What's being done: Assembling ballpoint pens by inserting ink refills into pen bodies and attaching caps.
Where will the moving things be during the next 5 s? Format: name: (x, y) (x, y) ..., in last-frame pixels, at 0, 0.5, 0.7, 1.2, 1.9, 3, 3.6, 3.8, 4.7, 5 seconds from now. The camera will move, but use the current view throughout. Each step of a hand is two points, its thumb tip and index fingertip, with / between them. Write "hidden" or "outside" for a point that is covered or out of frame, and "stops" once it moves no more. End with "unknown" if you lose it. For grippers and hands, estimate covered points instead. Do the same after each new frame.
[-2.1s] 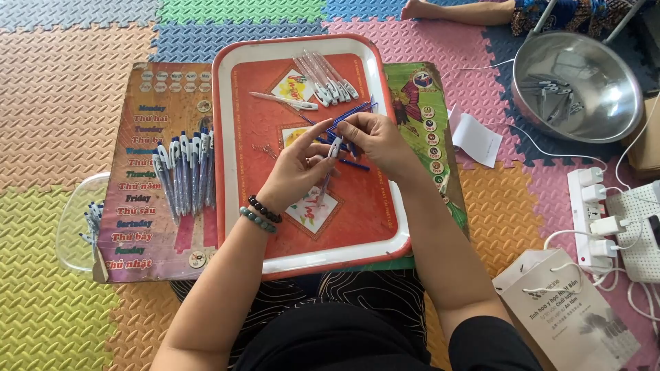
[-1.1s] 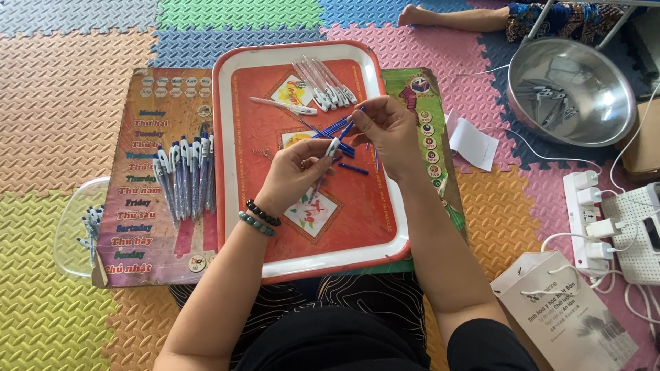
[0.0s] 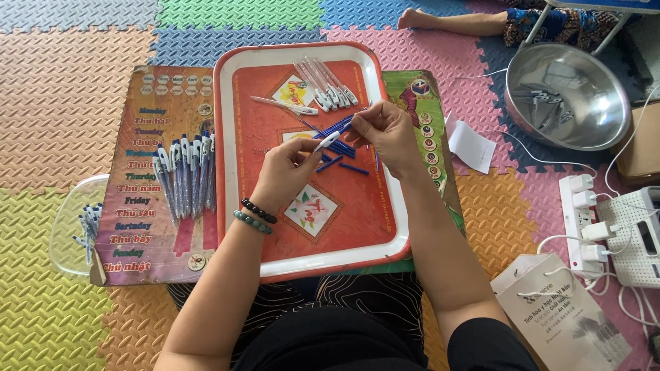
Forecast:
clear pen barrel with white clip: (315, 151) (315, 152) (315, 151) (315, 152) (245, 124) (197, 157) stops
clear pen barrel with white clip: (286, 105) (286, 105) (286, 105) (286, 105) (286, 105) (289, 109) (272, 91) (269, 98) (292, 119) (292, 120)
left hand: (319, 154)/(322, 143) (317, 156)/(324, 139) (318, 158)/(321, 134) (318, 157)/(319, 134) (247, 134)/(248, 119) (271, 113)/(277, 105) (270, 89)/(253, 82) (265, 91)/(256, 93) (271, 117)/(265, 117) (273, 117)/(266, 117)
right hand: (352, 118)/(358, 118) (347, 123)/(350, 125) (343, 129)/(343, 133) (342, 131)/(344, 136) (352, 124)/(353, 115) (360, 130)/(358, 126) (391, 107)/(380, 100) (369, 107)/(365, 102) (342, 102)/(345, 97) (341, 107)/(343, 103)

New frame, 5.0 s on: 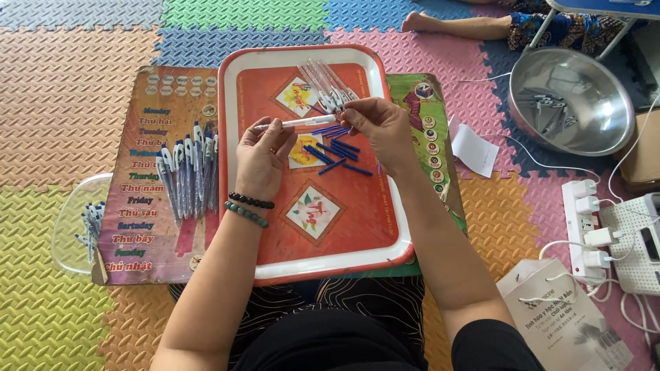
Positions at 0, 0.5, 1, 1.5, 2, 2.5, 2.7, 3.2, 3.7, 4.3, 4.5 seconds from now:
clear pen barrel with white clip: (295, 123) (318, 129) (323, 166) (319, 173) (323, 193) (323, 195) (324, 191) (317, 168) (317, 176) stops
thin blue ink refill: hidden hidden (332, 119) (369, 75) (370, 137) (359, 143) (349, 148) hidden hidden hidden hidden
blue pen plunger cap: (357, 169) (357, 169) (357, 169) (357, 169) (357, 169) (357, 169) (357, 169) (356, 166) (347, 143) stops
left hand: (276, 120)/(269, 120) (304, 133)/(295, 135) (325, 179)/(331, 162) (320, 181)/(330, 161) (323, 205)/(339, 182) (323, 204)/(340, 182) (322, 201)/(340, 177) (319, 172)/(325, 145) (322, 180)/(331, 154) (320, 183)/(329, 160) (322, 182)/(330, 161)
right hand: (344, 111)/(346, 107) (353, 106)/(353, 102) (349, 128)/(349, 121) (389, 101)/(397, 97) (397, 95)/(400, 100) (385, 100)/(389, 105) (359, 119)/(362, 123) (361, 172)/(359, 168) (358, 138)/(358, 133) (349, 129)/(357, 122) (349, 130)/(349, 123)

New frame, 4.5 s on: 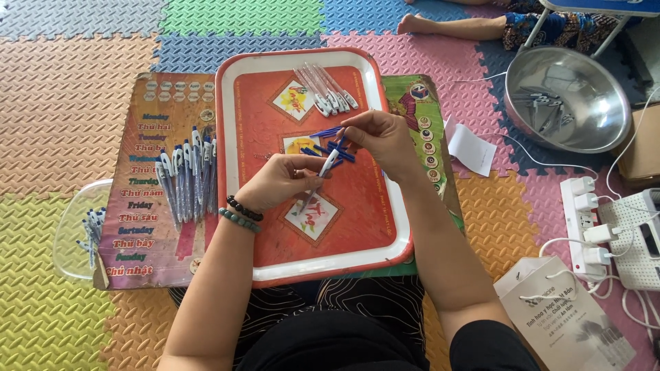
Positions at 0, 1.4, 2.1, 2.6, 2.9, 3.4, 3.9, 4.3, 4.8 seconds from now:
clear pen barrel with white clip: (319, 177) (314, 169) (222, 140) (198, 158) hidden hidden hidden hidden hidden
clear pen barrel with white clip: hidden hidden hidden hidden hidden hidden (290, 118) (283, 168) (306, 181)
clear pen barrel with white clip: hidden hidden hidden hidden hidden hidden (291, 130) (278, 136) (278, 136)
left hand: (320, 183)/(327, 162) (316, 176)/(322, 157) (229, 152)/(217, 109) (211, 164)/(190, 133) (305, 113)/(316, 95) (311, 109)/(320, 99) (300, 125)/(298, 118) (288, 168)/(284, 146) (308, 187)/(311, 166)
right hand: (345, 131)/(345, 124) (339, 142)/(337, 142) (369, 119)/(365, 115) (352, 131)/(346, 125) (322, 157)/(311, 153) (364, 124)/(365, 118) (299, 157)/(302, 157) (323, 150)/(324, 146) (335, 145)/(335, 146)

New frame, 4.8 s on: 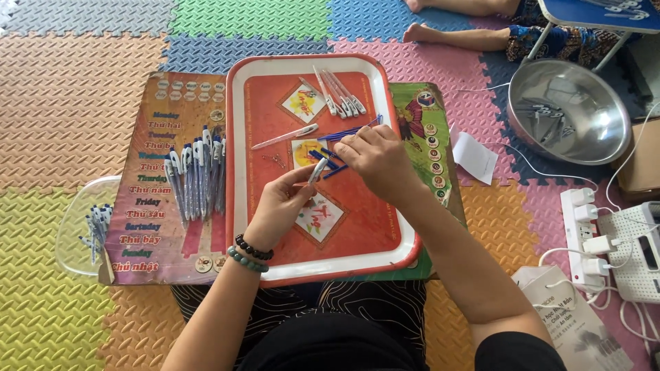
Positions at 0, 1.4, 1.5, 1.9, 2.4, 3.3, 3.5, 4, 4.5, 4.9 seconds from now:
clear pen barrel with white clip: (310, 181) (305, 175) (306, 176) (309, 180) (309, 178) (309, 174) (314, 179) (320, 186) stops
thin blue ink refill: hidden (348, 140) (346, 139) (332, 152) hidden hidden hidden hidden hidden hidden
left hand: (313, 188)/(316, 167) (307, 179)/(308, 160) (308, 180)/(308, 161) (312, 183)/(314, 164) (310, 184)/(314, 160) (311, 184)/(307, 157) (317, 191)/(315, 162) (323, 195)/(323, 167) stops
right hand: (341, 147)/(341, 148) (356, 128)/(353, 126) (354, 130)/(353, 129) (341, 141)/(343, 139) (334, 147)/(331, 142) (346, 159)/(346, 144) (350, 138)/(352, 131) (348, 138)/(355, 128) (347, 145)/(357, 135) (343, 144)/(346, 133)

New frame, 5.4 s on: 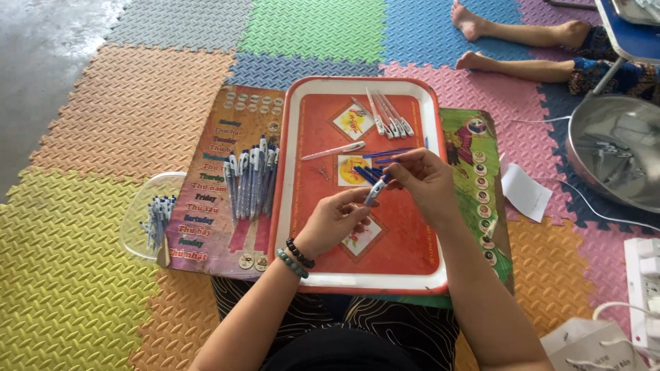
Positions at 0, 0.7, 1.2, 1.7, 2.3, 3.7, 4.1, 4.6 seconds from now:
clear pen barrel with white clip: (367, 204) (372, 206) (372, 205) (369, 200) (367, 201) (229, 172) hidden hidden
clear pen barrel with white clip: (333, 151) (333, 151) (333, 151) (333, 151) (333, 151) (333, 151) (337, 151) (324, 133)
left hand: (366, 210)/(372, 188) (371, 219)/(375, 197) (370, 220)/(372, 198) (368, 215)/(372, 192) (367, 213)/(371, 192) (245, 180)/(234, 167) (321, 153)/(328, 148) (318, 147)/(321, 133)
right hand: (393, 166)/(396, 159) (395, 162)/(399, 160) (396, 162)/(400, 162) (392, 166)/(393, 162) (389, 171)/(389, 176) (438, 145)/(441, 145) (408, 153)/(408, 148) (338, 170)/(342, 163)

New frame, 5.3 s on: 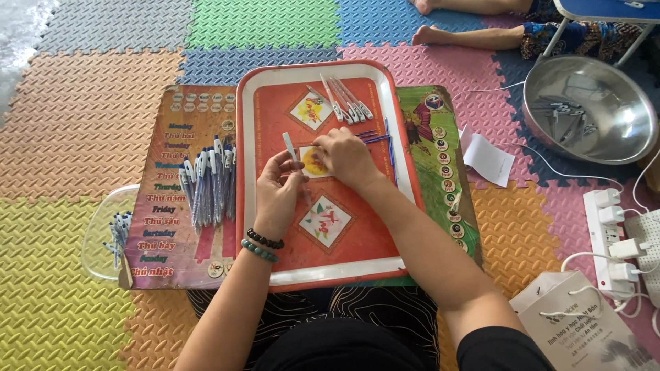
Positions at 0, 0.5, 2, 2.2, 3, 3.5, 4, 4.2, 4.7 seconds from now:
clear pen barrel with white clip: (296, 165) (304, 173) (321, 173) (320, 173) (329, 179) (331, 186) (332, 187) (320, 173) (321, 178)
thin blue ink refill: hidden hidden (390, 148) (384, 153) (375, 139) (363, 156) hidden hidden hidden
left hand: (299, 173)/(291, 153) (306, 180)/(302, 156) (321, 182)/(321, 157) (322, 183)/(321, 158) (319, 192)/(328, 168) (323, 197)/(333, 175) (329, 197)/(340, 175) (316, 179)/(320, 154) (319, 187)/(326, 164)
right hand: (315, 154)/(318, 147) (323, 139)/(323, 136) (389, 152)/(397, 153) (385, 155)/(391, 155) (407, 121)/(402, 122) (379, 139)/(377, 143) (355, 155)/(350, 156) (358, 161)/(359, 157) (360, 151)/(359, 147)

